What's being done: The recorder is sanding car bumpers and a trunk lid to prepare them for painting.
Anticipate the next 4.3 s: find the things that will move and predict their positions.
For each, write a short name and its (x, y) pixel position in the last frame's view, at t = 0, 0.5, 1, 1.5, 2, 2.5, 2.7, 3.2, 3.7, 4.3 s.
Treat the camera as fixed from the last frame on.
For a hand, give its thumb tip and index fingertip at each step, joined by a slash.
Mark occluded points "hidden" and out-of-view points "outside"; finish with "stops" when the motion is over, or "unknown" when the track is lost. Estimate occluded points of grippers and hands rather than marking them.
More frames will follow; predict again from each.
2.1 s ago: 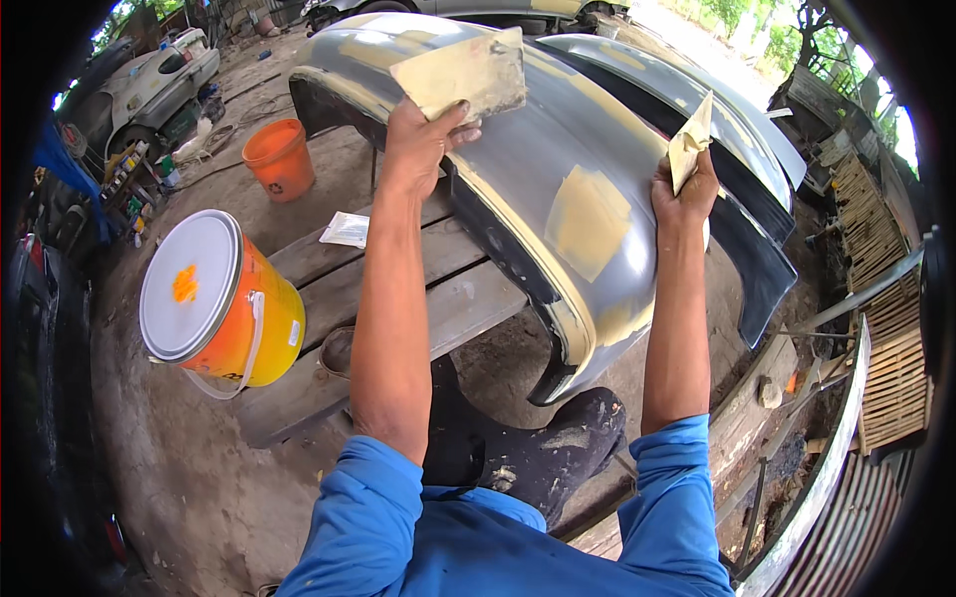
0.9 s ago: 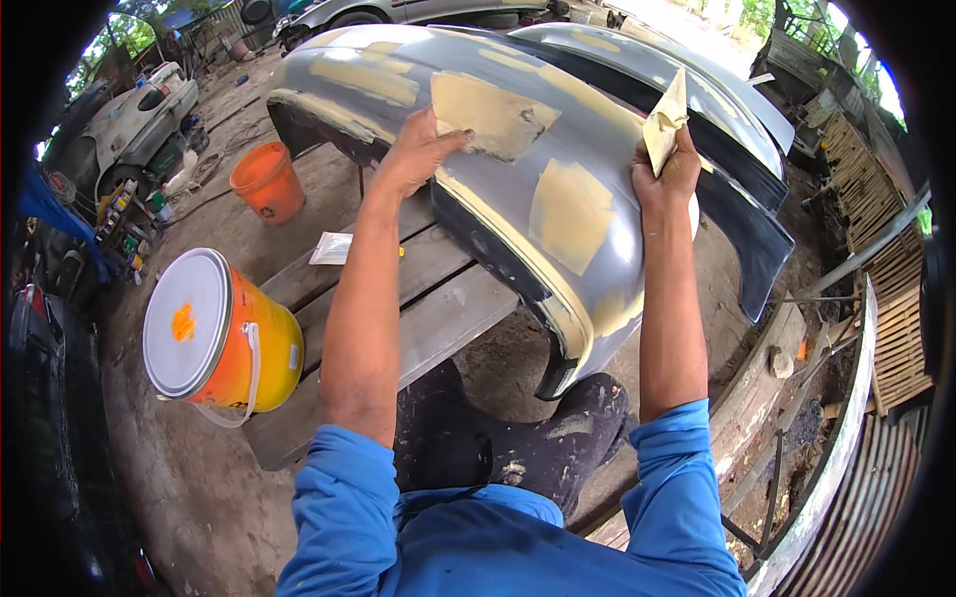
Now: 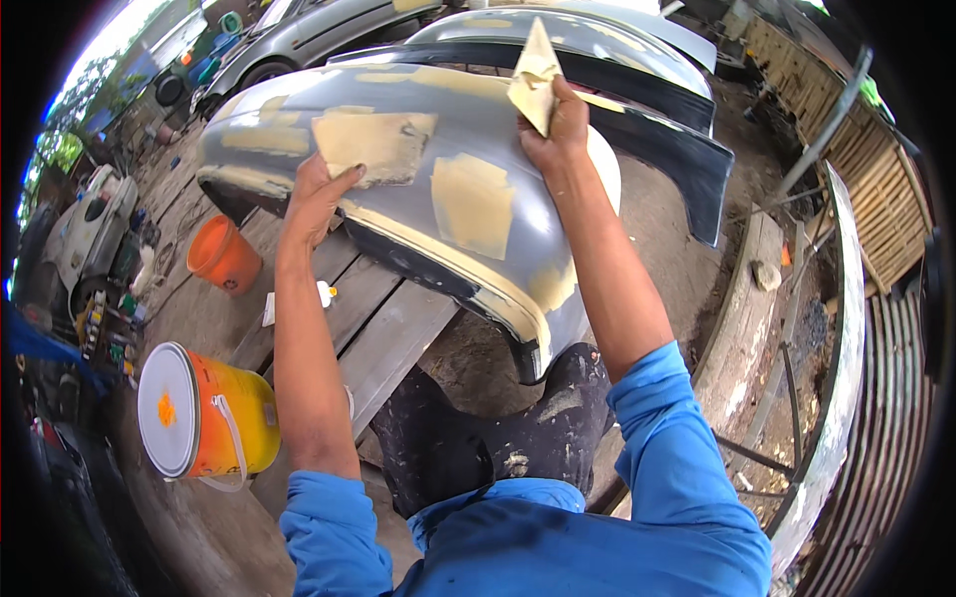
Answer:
tapered putty spreader with dark stains: (373, 146) (408, 191) (482, 321) (470, 323) (451, 342) (491, 333) (441, 340) (410, 377) (293, 504) (138, 452)
rectangular cream putty spreader with rounded corners: (535, 78) (482, 306) (475, 398) (490, 396) (484, 413) (519, 397) (482, 411) (492, 414) (505, 400) (506, 392)
left hand: (363, 166)/(361, 142) (409, 235)/(395, 210) (432, 401)/(420, 378) (424, 420)/(416, 397) (341, 367)/(339, 343) (349, 312)/(337, 269) (363, 381)/(386, 350) (377, 405)/(392, 384) (279, 518)/(262, 508) (134, 483)/(130, 452)
right hand: (560, 75)/(539, 67) (527, 270)/(493, 271) (504, 377)/(472, 370) (519, 370)/(491, 360) (507, 384)/(480, 381) (546, 368)/(518, 366) (508, 381)/(485, 374) (513, 380)/(483, 382) (527, 363)/(496, 363) (527, 359)/(500, 356)

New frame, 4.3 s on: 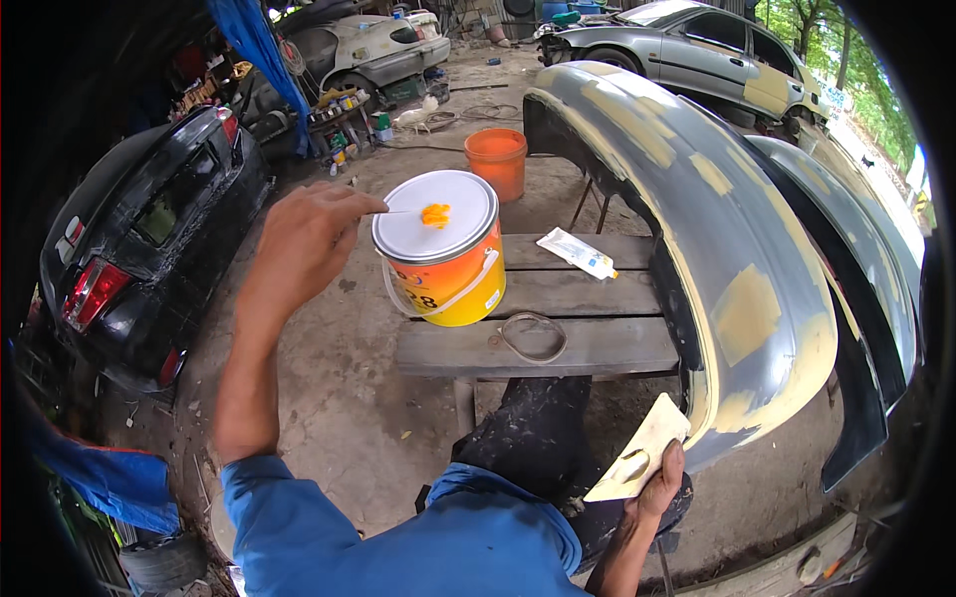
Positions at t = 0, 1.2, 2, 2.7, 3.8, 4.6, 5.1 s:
tapered putty spreader with dark stains: (381, 210) (387, 210) (616, 397) (626, 425) (656, 404) (678, 463) (666, 470)
rectangular cream putty spreader with rounded corners: (642, 451) (626, 439) (668, 440) (696, 445) (713, 490) (707, 495) (720, 514)
left hand: (345, 222)/(373, 202) (357, 219)/(371, 196) (588, 433)/(609, 435) (620, 421)/(632, 409) (639, 443)/(656, 443) (651, 471)/(674, 484) (636, 495)/(656, 507)
right hand: (679, 443)/(663, 425) (666, 432)/(647, 413) (699, 441)/(682, 418) (715, 454)/(719, 436) (728, 511)/(735, 501) (720, 507)/(722, 493) (733, 535)/(734, 527)

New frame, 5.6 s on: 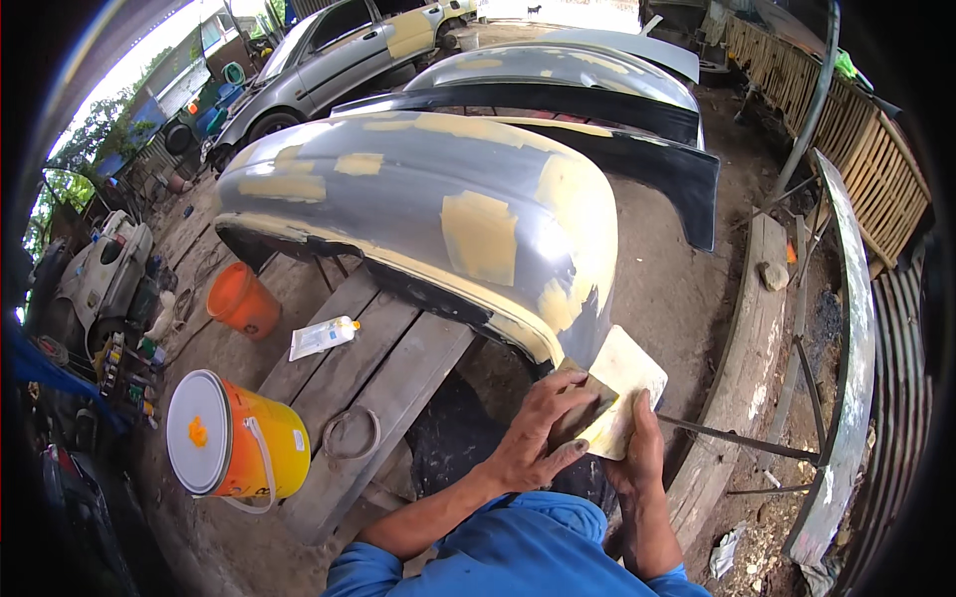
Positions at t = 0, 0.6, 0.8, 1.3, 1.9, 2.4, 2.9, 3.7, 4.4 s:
tapered putty spreader with dark stains: (577, 403) (580, 385) (586, 384) (564, 401) (574, 397) (584, 391) (593, 414) (597, 436) (648, 398)
rectangular cream putty spreader with rounded corners: (624, 384) (643, 371) (637, 377) (673, 368) (644, 372) (638, 387) (665, 380) (656, 381) (665, 322)
left hand: (590, 450)/(591, 397) (575, 433)/(599, 395) (584, 437)/(614, 404) (574, 452)/(595, 418) (577, 441)/(601, 408) (583, 439)/(601, 400) (568, 387)/(613, 383) (581, 407)/(610, 392) (555, 397)/(607, 385)
right hand: (644, 390)/(613, 379) (661, 375)/(648, 370) (658, 378)/(645, 368) (696, 374)/(681, 363) (658, 375)/(646, 367) (663, 383)/(644, 374) (681, 383)/(674, 369) (672, 382)/(666, 369) (673, 404)/(650, 383)

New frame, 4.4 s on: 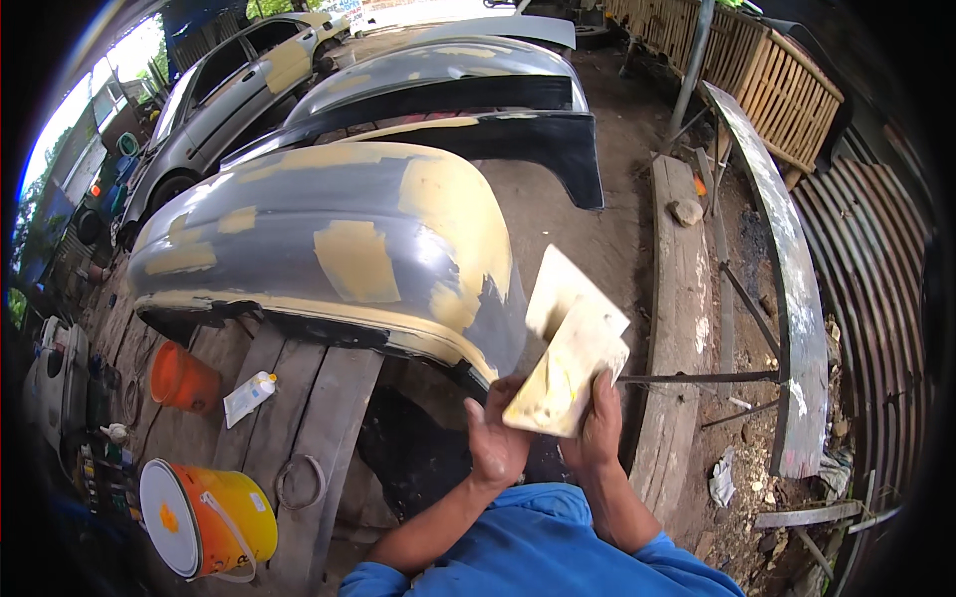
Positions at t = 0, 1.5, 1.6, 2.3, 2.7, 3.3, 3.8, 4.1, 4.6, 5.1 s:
tapered putty spreader with dark stains: (569, 373) (576, 382) (576, 382) (598, 366) (593, 364) (566, 351) (547, 366) (596, 337) (559, 362) (550, 380)
rectangular cream putty spreader with rounded corners: (566, 293) (540, 401) (542, 401) (536, 390) (518, 408) (499, 388) (484, 393) (492, 411) (480, 408) (491, 414)
left hand: (472, 399)/(524, 371) (549, 455)/(546, 396) (547, 454)/(545, 397) (539, 444)/(564, 398) (533, 460)/(551, 415) (515, 439)/(528, 393) (519, 447)/(528, 398) (510, 469)/(520, 418) (513, 453)/(523, 406) (522, 465)/(532, 419)
right hand: (598, 372)/(569, 356) (585, 385)/(570, 373) (586, 384)/(571, 372) (612, 361)/(594, 357) (624, 352)/(609, 353) (582, 347)/(564, 346) (563, 358)/(550, 367) (614, 337)/(604, 328) (580, 354)/(569, 349) (570, 365)/(557, 373)

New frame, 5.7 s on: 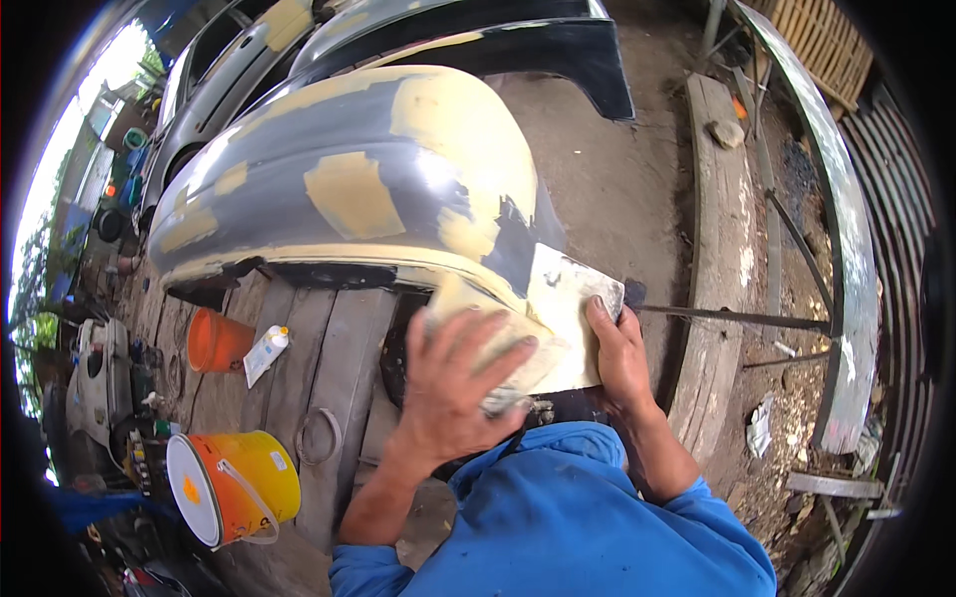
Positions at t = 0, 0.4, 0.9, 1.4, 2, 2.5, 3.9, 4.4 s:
tapered putty spreader with dark stains: (572, 313) (574, 314) (567, 313) (571, 312) (624, 277) (537, 293) (481, 263) (517, 202)
rectangular cream putty spreader with rounded corners: (490, 340) (491, 345) (517, 367) (509, 342) (501, 364) (454, 337) (329, 348) (342, 312)
left hand: (507, 396)/(513, 340) (515, 408)/(531, 352) (528, 431)/(540, 368) (520, 408)/(539, 348) (512, 423)/(529, 367) (490, 397)/(487, 339) (374, 403)/(359, 343) (373, 360)/(363, 305)
right hand: (595, 296)/(578, 296) (592, 302)/(575, 309) (596, 306)/(580, 310) (593, 297)/(572, 295) (640, 288)/(632, 271) (557, 277)/(540, 276) (501, 228)/(478, 226) (545, 184)/(522, 178)

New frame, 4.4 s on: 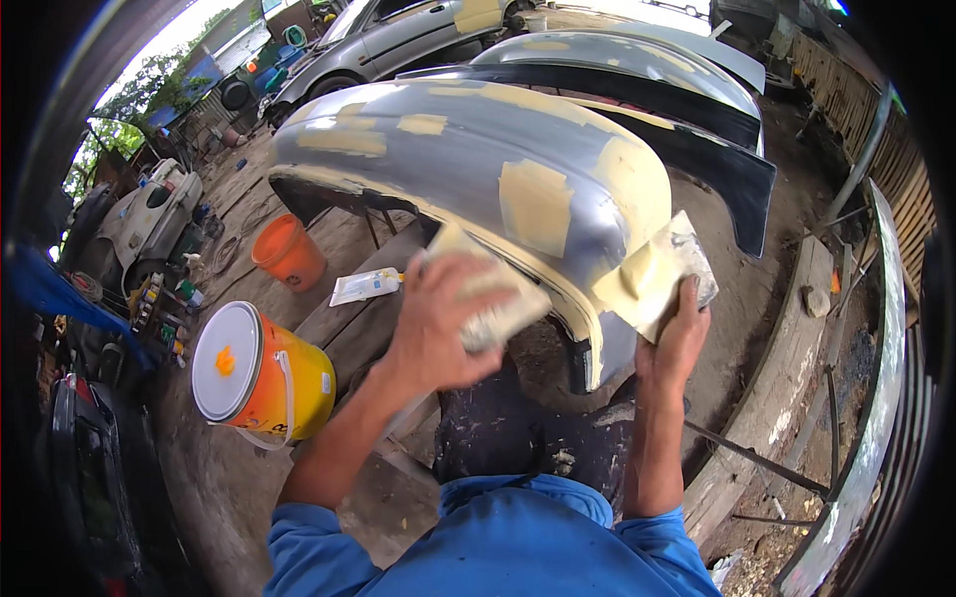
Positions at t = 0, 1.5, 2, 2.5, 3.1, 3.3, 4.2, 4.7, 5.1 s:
tapered putty spreader with dark stains: (657, 279) (648, 317) (598, 329) (616, 408) (677, 425) (695, 430) (708, 424) (697, 433) (649, 422)
rectangular cream putty spreader with rounded corners: (485, 290) (446, 187) (514, 287) (543, 319) (680, 331) (705, 339) (718, 335) (708, 346) (631, 328)
left hand: (486, 344)/(510, 294) (465, 221)/(468, 186) (507, 330)/(530, 281) (495, 332)/(542, 296) (429, 205)/(409, 195) (574, 381)/(581, 369) (575, 362)/(562, 342) (595, 448)/(602, 433) (592, 432)/(600, 418)
right hand: (686, 276)/(668, 263) (682, 313)/(666, 301) (632, 317)/(614, 307) (649, 386)/(619, 372) (713, 411)/(694, 395) (729, 420)/(714, 400) (747, 418)/(734, 397) (729, 422)/(712, 404) (680, 403)/(656, 390)

